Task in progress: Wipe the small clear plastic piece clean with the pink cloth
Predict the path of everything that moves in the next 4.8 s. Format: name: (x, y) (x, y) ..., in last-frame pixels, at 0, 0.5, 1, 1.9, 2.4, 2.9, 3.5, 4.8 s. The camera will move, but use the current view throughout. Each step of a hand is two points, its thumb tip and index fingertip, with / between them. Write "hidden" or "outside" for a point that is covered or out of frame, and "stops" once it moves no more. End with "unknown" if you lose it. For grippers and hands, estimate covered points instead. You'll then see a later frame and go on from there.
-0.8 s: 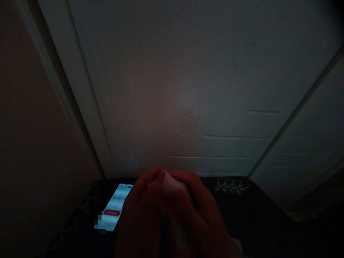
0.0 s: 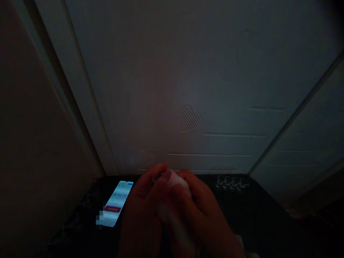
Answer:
small clear stemmed cup: (163, 177) (163, 178) (164, 176) (164, 175) (164, 173) (167, 176) (156, 173) (163, 181)
pink and white cloth: (176, 205) (176, 206) (178, 207) (179, 206) (180, 200) (183, 198) (177, 193) (178, 196)
left hand: (165, 174)/(165, 171) (166, 170)/(164, 169) (165, 174)/(165, 170) (166, 176)/(160, 167) (171, 177)/(166, 167) (176, 182)/(167, 169) (156, 170)/(149, 158) (169, 180)/(168, 172)
right hand: (172, 187)/(166, 191) (173, 188)/(166, 190) (171, 186)/(167, 194) (176, 177)/(166, 173) (178, 169)/(166, 179) (180, 168)/(172, 173) (182, 168)/(171, 169) (177, 175)/(171, 162)

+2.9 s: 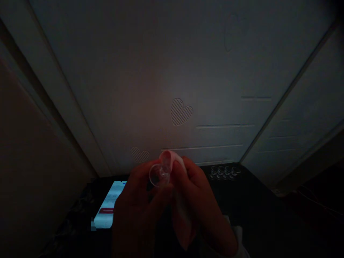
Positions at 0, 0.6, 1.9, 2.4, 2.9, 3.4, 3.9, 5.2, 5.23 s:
small clear stemmed cup: (161, 173) (148, 172) (156, 179) (159, 171) (165, 169) (162, 173) (163, 174) (166, 171) (166, 172)
pink and white cloth: (179, 194) (173, 190) (174, 193) (178, 202) (177, 196) (175, 194) (178, 193) (181, 182) (180, 183)
left hand: (170, 179)/(160, 166) (148, 169)/(140, 156) (163, 177)/(162, 169) (156, 173)/(146, 162) (161, 174)/(156, 164) (167, 178)/(160, 167) (167, 178)/(162, 166) (160, 177)/(155, 168) (159, 176)/(154, 167)
right hand: (174, 163)/(166, 170) (176, 163)/(165, 166) (171, 171)/(164, 158) (175, 175)/(172, 166) (181, 164)/(174, 166) (185, 158)/(173, 163) (172, 168)/(174, 160) (176, 172)/(180, 160) (174, 174)/(179, 159)

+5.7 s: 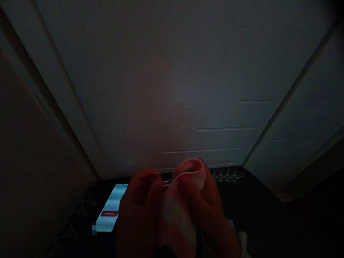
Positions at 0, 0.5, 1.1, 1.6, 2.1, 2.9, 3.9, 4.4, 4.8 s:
small clear stemmed cup: (169, 183) (169, 179) (171, 182) (165, 188) (166, 189) (162, 190) (162, 178) (159, 174) (158, 177)
pink and white cloth: (181, 202) (182, 195) (184, 198) (173, 207) (174, 205) (173, 201) (173, 197) (169, 202) (174, 199)
left hand: (161, 177)/(159, 179) (167, 178)/(162, 172) (164, 179)/(160, 176) (154, 171)/(154, 187) (159, 172)/(157, 194) (159, 170)/(154, 190) (157, 174)/(161, 177) (155, 174)/(158, 169) (161, 173)/(159, 164)
right hand: (178, 178)/(178, 177) (181, 168)/(180, 171) (181, 177)/(181, 175) (165, 197)/(167, 184) (191, 172)/(170, 187) (172, 174)/(168, 185) (172, 175)/(165, 174) (165, 184)/(160, 175) (172, 173)/(165, 176)

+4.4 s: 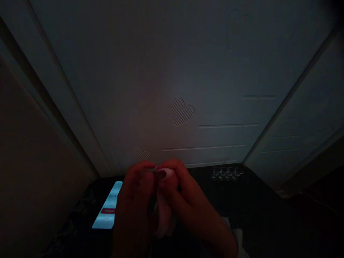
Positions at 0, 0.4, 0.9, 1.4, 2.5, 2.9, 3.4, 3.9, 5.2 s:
small clear stemmed cup: (156, 173) (155, 176) (169, 178) (170, 181) (168, 178) (165, 176) (166, 182) (162, 177) (155, 185)
pink and white cloth: (166, 201) (171, 197) (182, 191) (183, 178) (182, 190) (179, 191) (182, 196) (170, 204) (174, 203)
left hand: (152, 172)/(155, 167) (158, 171)/(157, 163) (179, 184)/(157, 152) (184, 191)/(162, 153) (173, 178)/(161, 156) (167, 175)/(163, 163) (172, 179)/(167, 197) (155, 175)/(158, 194) (152, 172)/(152, 188)
right hand: (162, 183)/(157, 174) (169, 172)/(162, 174) (186, 159)/(179, 176) (186, 161)/(178, 163) (183, 162)/(177, 176) (181, 160)/(176, 173) (178, 163)/(177, 177) (168, 182)/(161, 170) (164, 185)/(165, 188)

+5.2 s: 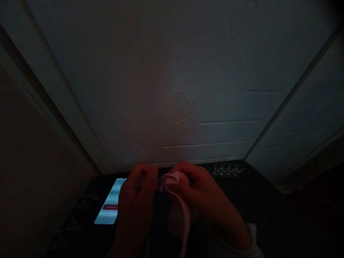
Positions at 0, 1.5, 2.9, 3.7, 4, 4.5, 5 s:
small clear stemmed cup: (158, 182) (156, 183) (160, 187) (156, 182) (156, 172) (161, 168) (163, 170)
pink and white cloth: (178, 201) (173, 205) (177, 207) (171, 198) (170, 185) (171, 188) (172, 196)
left hand: (155, 169)/(155, 185) (152, 167)/(154, 185) (154, 170)/(160, 184) (152, 175)/(155, 173) (145, 162)/(151, 167) (150, 165)/(154, 157) (149, 170)/(155, 162)
right hand: (167, 182)/(168, 186) (165, 181)/(170, 194) (164, 187)/(174, 194) (166, 179)/(163, 181) (172, 175)/(160, 170) (173, 172)/(166, 166) (169, 172)/(167, 171)

